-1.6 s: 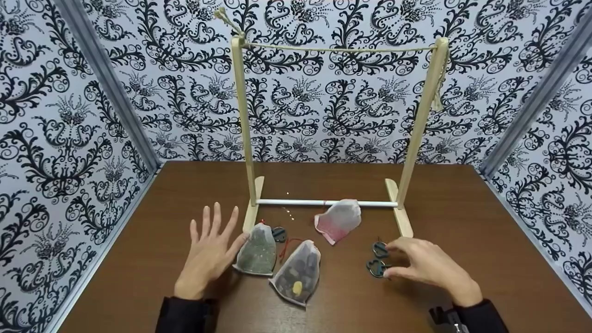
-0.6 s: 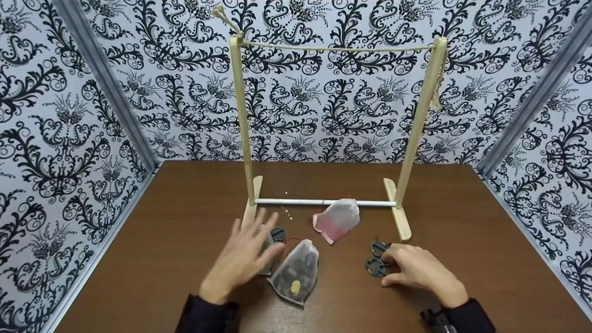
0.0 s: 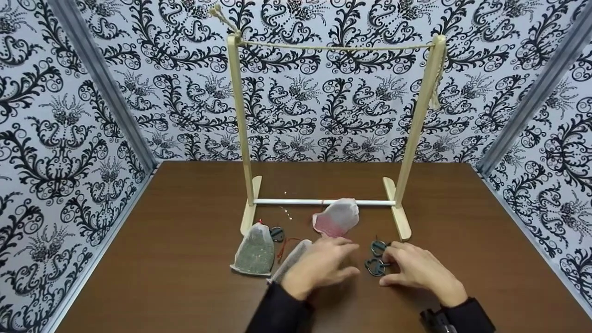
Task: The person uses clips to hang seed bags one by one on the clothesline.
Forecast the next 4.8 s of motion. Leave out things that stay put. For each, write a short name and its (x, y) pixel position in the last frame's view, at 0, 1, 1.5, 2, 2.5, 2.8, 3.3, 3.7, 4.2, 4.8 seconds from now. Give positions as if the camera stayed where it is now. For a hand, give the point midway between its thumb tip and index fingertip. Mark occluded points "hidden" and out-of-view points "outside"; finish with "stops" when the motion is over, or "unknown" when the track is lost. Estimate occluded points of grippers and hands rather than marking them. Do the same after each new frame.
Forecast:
green ring clip: (375, 267) (368, 267) (365, 257) (350, 237) (345, 231) (341, 232) (337, 232) (336, 229) (337, 233) (337, 234)
left hand: (361, 260) (367, 273) (361, 260) (347, 237) (338, 233) stops
right hand: (384, 276) (375, 274) (370, 264) (360, 244) (354, 238) stops

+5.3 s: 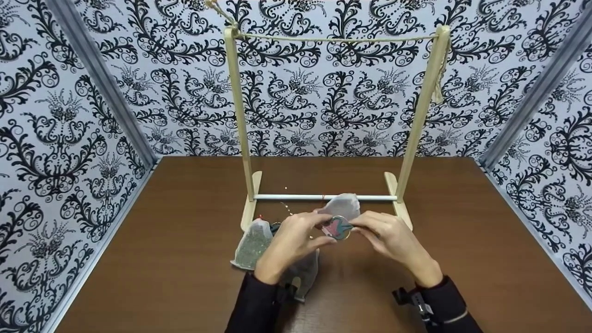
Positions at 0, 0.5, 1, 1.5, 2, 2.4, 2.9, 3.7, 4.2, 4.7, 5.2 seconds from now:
mesh bag of pink seeds: (340, 208) (340, 208) (340, 208) (340, 215) (342, 215) (342, 218) (343, 220) (345, 218) (347, 205) (348, 183) (349, 167)
green ring clip: (339, 228) (342, 225) (357, 211) (364, 208) (367, 207) (367, 207) (366, 207) (368, 205) (370, 204) (372, 204) (381, 192)
left hand: (337, 232) (337, 230) (334, 223) (326, 222) (327, 218) (329, 222) (330, 226) (332, 220) (343, 204) (343, 183) (343, 169)
right hand: (352, 229) (356, 225) (372, 214) (380, 210) (382, 209) (381, 210) (381, 210) (384, 208) (386, 206) (387, 206) (396, 194)

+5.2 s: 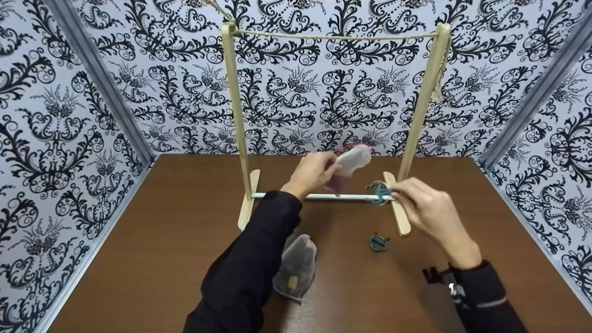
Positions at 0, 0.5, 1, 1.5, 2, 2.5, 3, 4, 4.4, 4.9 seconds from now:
mesh bag of pink seeds: (347, 166) (344, 153) (350, 133) (361, 111) (368, 92) (380, 87) (381, 84) (384, 80) stops
green ring clip: (379, 192) (392, 152) (406, 89) (414, 44) (416, 20) (415, 26) (410, 31) (404, 54) (402, 53) (399, 51)
left hand: (341, 169) (336, 157) (340, 136) (349, 116) (356, 98) (367, 93) (366, 89) (371, 85) stops
right hand: (394, 195) (407, 152) (426, 88) (434, 34) (433, 7) (431, 23) (425, 26) (419, 50) (417, 50) (405, 44)

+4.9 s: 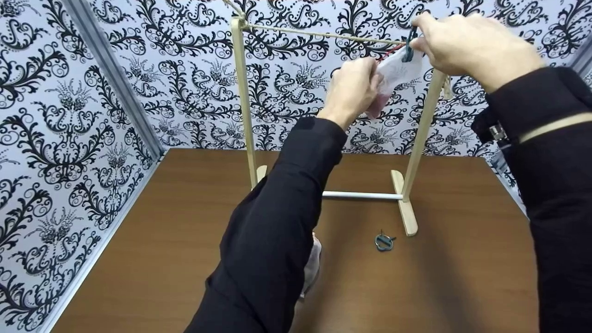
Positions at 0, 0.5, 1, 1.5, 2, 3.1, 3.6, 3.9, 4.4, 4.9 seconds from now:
mesh bag of pink seeds: (393, 76) (388, 83) stops
left hand: (382, 83) (378, 88) (378, 89) (377, 95) (373, 102) (368, 154) (381, 200) (384, 220) (381, 247) (376, 248)
right hand: (416, 39) (409, 36) (407, 39) (408, 41) (407, 57) (398, 153) (384, 203) (385, 218) (386, 238) (380, 242)

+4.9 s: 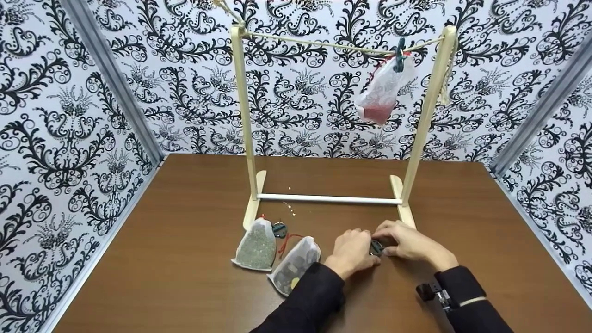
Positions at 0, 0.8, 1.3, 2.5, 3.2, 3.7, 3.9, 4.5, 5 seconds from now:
green ring clip: (376, 247) (371, 249) (365, 249) (339, 242) (333, 241) (332, 239) stops
left hand: (375, 253) (367, 255) (360, 253) (339, 246) (335, 244) (332, 243) stops
right hand: (379, 248) (375, 252) (370, 253) (349, 244) (344, 245) stops

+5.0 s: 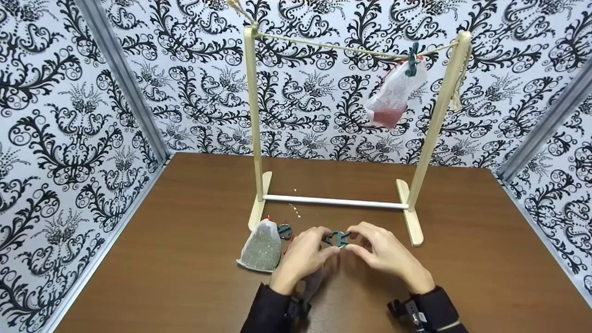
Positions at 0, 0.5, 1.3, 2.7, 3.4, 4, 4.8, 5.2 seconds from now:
mesh bag of dark seeds: (313, 282) (313, 282) (313, 282) (313, 282) (313, 282) (303, 273) stops
left hand: (336, 243) (335, 245) (333, 245) (334, 247) (318, 236) (305, 251) (305, 262) (304, 262)

